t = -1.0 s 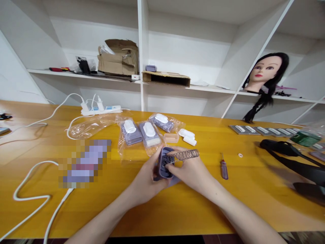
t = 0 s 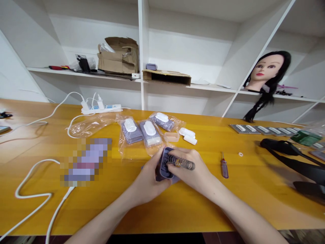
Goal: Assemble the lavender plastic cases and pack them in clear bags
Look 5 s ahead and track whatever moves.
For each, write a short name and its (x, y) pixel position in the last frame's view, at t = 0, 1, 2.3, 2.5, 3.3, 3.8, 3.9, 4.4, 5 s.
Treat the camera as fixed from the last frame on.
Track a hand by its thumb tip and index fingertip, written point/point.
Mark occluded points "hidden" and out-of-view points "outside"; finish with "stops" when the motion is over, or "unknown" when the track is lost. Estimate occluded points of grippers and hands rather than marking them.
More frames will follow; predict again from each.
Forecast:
lavender plastic case body: (173, 180) (173, 180) (166, 168) (165, 161) (173, 166) (174, 167) (173, 168) (170, 168) (169, 171)
lavender case cap with metal spring: (167, 163) (166, 159) (210, 151) (210, 151) (194, 158) (191, 163) (191, 164) (190, 165) (186, 167)
left hand: (173, 180)/(168, 146) (174, 176)/(170, 145) (163, 184)/(165, 152) (162, 173)/(161, 144) (168, 178)/(170, 150) (168, 180)/(172, 152) (168, 180)/(172, 152) (173, 179)/(172, 152) (170, 181)/(171, 155)
right hand: (173, 162)/(174, 168) (175, 157)/(173, 146) (212, 140)/(207, 143) (211, 141)/(206, 143) (193, 150)/(190, 145) (192, 155)/(187, 148) (192, 158)/(187, 149) (177, 180)/(190, 142) (174, 183)/(185, 146)

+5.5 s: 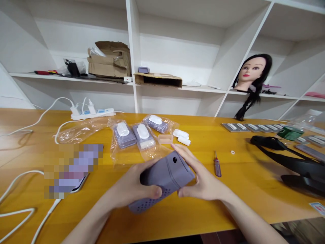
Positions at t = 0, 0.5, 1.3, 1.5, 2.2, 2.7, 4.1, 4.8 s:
lavender plastic case body: (153, 184) (158, 179) (159, 195) (160, 194) (161, 193) (162, 204) (148, 214) (156, 182)
lavender case cap with metal spring: (180, 169) (185, 158) (178, 168) (178, 167) (177, 166) (184, 178) (174, 189) (175, 181)
left hand: (163, 189)/(168, 164) (145, 151)/(164, 165) (169, 197)/(171, 178) (169, 195)/(171, 178) (168, 192)/(170, 178) (170, 202)/(173, 187) (162, 198)/(166, 195) (165, 193)/(169, 166)
right hand: (176, 193)/(173, 144) (180, 162)/(179, 160) (172, 167)/(172, 157) (173, 166)/(172, 157) (173, 160)/(169, 155) (172, 167)/(173, 171) (177, 217)/(159, 166) (173, 207)/(168, 169)

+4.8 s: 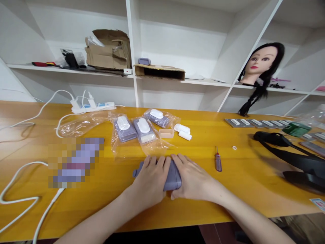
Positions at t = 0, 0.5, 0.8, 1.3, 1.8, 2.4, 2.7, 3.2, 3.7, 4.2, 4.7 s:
lavender plastic case body: (156, 175) (154, 169) (154, 168) (161, 168) (119, 136) (135, 142) (139, 145) (140, 147) (143, 148) (146, 149) (147, 150)
lavender case cap with metal spring: (176, 175) (179, 169) (185, 165) (224, 159) (190, 157) (174, 158) (168, 160) (168, 159) (170, 161) (172, 162) (174, 161)
left hand: (165, 186)/(170, 160) (157, 176)/(169, 156) (155, 175)/(166, 155) (155, 182)/(170, 150) (113, 132)/(113, 123) (130, 136)/(131, 128) (134, 139)/(135, 131) (136, 140)/(136, 134) (137, 143)/(139, 135) (141, 146)/(140, 138) (145, 147)/(146, 141)
right hand: (173, 199)/(169, 163) (177, 186)/(170, 157) (184, 185)/(176, 153) (226, 180)/(210, 144) (180, 168)/(185, 138) (164, 175)/(171, 136) (155, 175)/(168, 135) (152, 175)/(169, 135) (158, 177)/(168, 137) (159, 175)/(172, 141) (161, 174)/(171, 144)

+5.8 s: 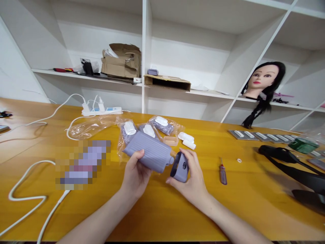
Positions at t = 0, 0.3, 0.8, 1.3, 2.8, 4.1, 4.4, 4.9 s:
lavender plastic case body: (148, 151) (150, 153) (150, 153) (158, 157) (163, 151) (191, 153) (194, 156) (198, 156)
lavender case cap with metal spring: (180, 167) (178, 170) (182, 172) (188, 177) (182, 173) (176, 182) (171, 175) (174, 178)
left hand: (144, 148)/(144, 141) (146, 150)/(146, 141) (143, 149)/(144, 141) (157, 158)/(160, 148) (175, 176)/(169, 157) (178, 182)/(167, 159) (165, 159)/(173, 160) (182, 183)/(175, 166)
right hand: (169, 176)/(179, 149) (165, 181)/(178, 149) (166, 186)/(182, 151) (170, 191)/(190, 152) (168, 177)/(181, 148) (194, 152)/(189, 153) (193, 159)/(192, 156) (197, 158)/(195, 156)

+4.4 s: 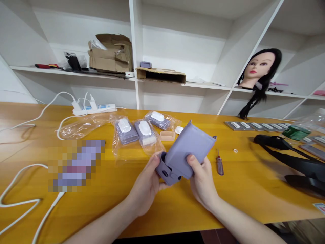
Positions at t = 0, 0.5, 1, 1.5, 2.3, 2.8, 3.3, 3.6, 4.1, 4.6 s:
lavender plastic case body: (190, 150) (194, 149) (189, 152) (193, 156) (187, 153) (180, 161) (179, 161) (178, 162) stops
lavender case cap with metal spring: (167, 170) (170, 173) (162, 171) (163, 173) (158, 167) (151, 167) (151, 169) stops
left hand: (161, 154)/(169, 155) (178, 178)/(171, 161) (178, 177)/(163, 161) (178, 179)/(165, 154) (173, 171)/(162, 151) (149, 149)/(155, 149) (144, 151)/(152, 148) (141, 147)/(152, 147) (144, 147)/(154, 147) (145, 149)/(156, 150)
right hand: (189, 153)/(188, 150) (193, 152)/(191, 150) (186, 159)/(187, 153) (184, 164)/(186, 158) (187, 157)/(181, 150) (188, 155)/(187, 143) (186, 154)/(187, 144) (187, 157)/(188, 145) (186, 158)/(187, 148) (184, 157)/(186, 147)

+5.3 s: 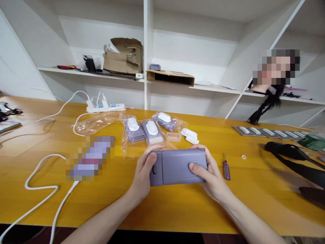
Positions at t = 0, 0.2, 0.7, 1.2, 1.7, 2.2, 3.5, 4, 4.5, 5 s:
lavender plastic case body: (185, 167) (184, 167) (184, 168) (185, 169) (192, 162) (178, 168) (178, 171) (177, 173) (176, 174) (182, 161)
lavender case cap with metal spring: (156, 168) (156, 169) (156, 168) (156, 171) (159, 152) (155, 147) (157, 165) (155, 167) (154, 167) (156, 158)
left hand: (156, 151)/(164, 149) (154, 153)/(164, 152) (153, 152)/(155, 138) (156, 153)/(165, 152) (156, 147)/(162, 140) (154, 149)/(152, 131) (152, 147)/(162, 148) (152, 151)/(162, 151) (152, 151)/(161, 154) (148, 141)/(159, 138)
right hand: (191, 162)/(193, 151) (190, 163)/(192, 151) (190, 163)/(192, 151) (190, 164)/(192, 152) (199, 170)/(210, 151) (186, 171)/(177, 169) (179, 185)/(180, 151) (178, 185)/(180, 153) (178, 187)/(179, 154) (187, 166)/(180, 154)

